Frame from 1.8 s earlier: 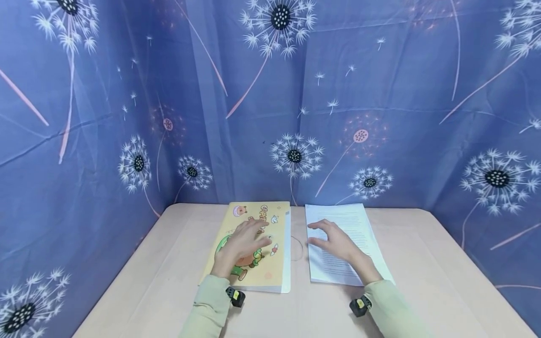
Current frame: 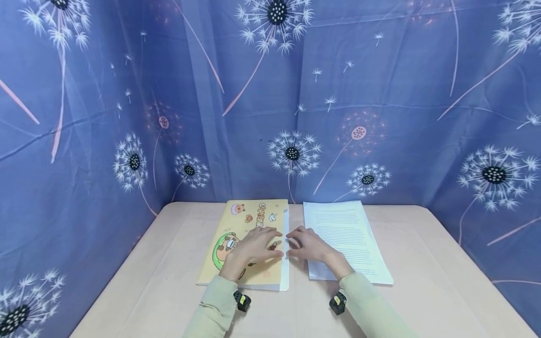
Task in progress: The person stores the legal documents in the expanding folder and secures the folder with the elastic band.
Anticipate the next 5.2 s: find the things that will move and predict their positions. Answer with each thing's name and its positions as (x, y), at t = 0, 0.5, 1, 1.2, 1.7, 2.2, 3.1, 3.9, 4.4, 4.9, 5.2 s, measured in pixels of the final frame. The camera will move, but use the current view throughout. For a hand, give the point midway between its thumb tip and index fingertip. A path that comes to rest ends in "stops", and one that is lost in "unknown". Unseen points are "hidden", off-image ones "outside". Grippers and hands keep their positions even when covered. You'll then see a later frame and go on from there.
left hand: (285, 244) (287, 247) (291, 252) (292, 253) (291, 255) (284, 242) (266, 219) (239, 205) (231, 203) (232, 203) (235, 205)

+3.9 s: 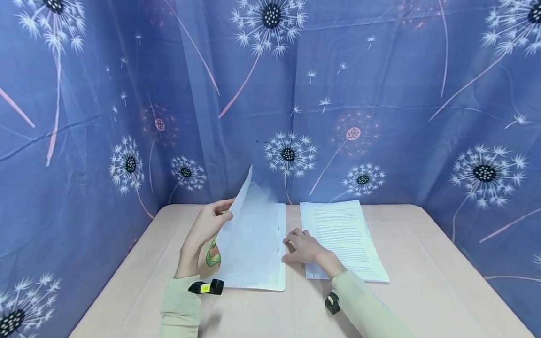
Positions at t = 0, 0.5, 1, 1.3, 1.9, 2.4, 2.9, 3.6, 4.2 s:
right hand: (286, 251) (285, 250) (285, 250) (285, 247) (297, 234) (310, 232) (329, 231) (349, 231) (365, 235)

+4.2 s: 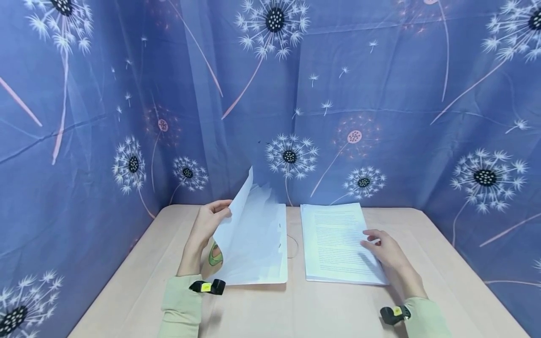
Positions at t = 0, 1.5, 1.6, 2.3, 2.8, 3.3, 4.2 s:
printed white document sheet: (340, 241) (340, 241) (341, 241) (346, 235) (347, 230) (349, 223) (341, 213)
right hand: (365, 237) (376, 242) (376, 241) (381, 231) (384, 227) (385, 223) (378, 212)

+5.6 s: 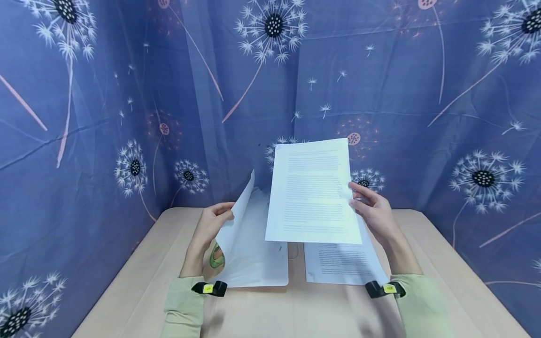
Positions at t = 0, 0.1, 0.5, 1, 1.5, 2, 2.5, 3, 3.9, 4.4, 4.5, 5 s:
yellow cartoon expanding folder: (250, 243) (250, 243) (249, 244) (248, 247) (248, 251) (248, 258) stops
printed white document sheet: (313, 192) (311, 190) (300, 189) (292, 193) (286, 200) (279, 210) (274, 212) (269, 216) (261, 221) (258, 222) (257, 222) (253, 223)
right hand: (353, 191) (350, 190) (341, 187) (329, 189) (323, 194) (314, 201) (307, 204) (299, 207) (281, 214) (276, 215) (274, 215) (267, 217)

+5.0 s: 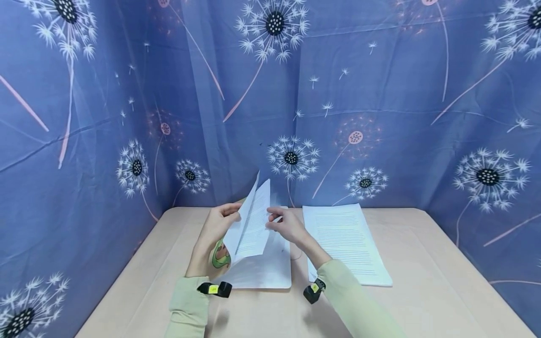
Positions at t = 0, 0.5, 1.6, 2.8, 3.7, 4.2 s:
right hand: (269, 217) (264, 218) (270, 215) (306, 223) (332, 228) (346, 230)

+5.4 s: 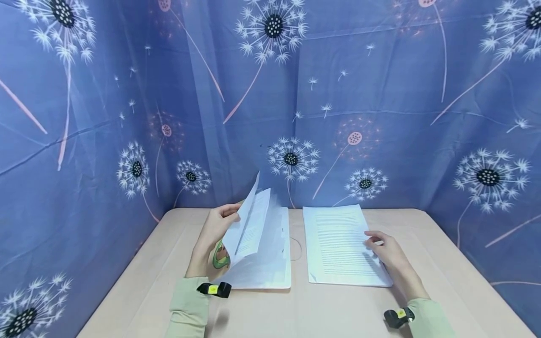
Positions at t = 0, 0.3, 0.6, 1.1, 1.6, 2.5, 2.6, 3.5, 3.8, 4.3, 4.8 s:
right hand: (369, 238) (373, 239) (372, 241) (374, 246) (379, 245) (383, 247) (383, 246) (378, 248) (382, 255) (384, 245) (378, 243)

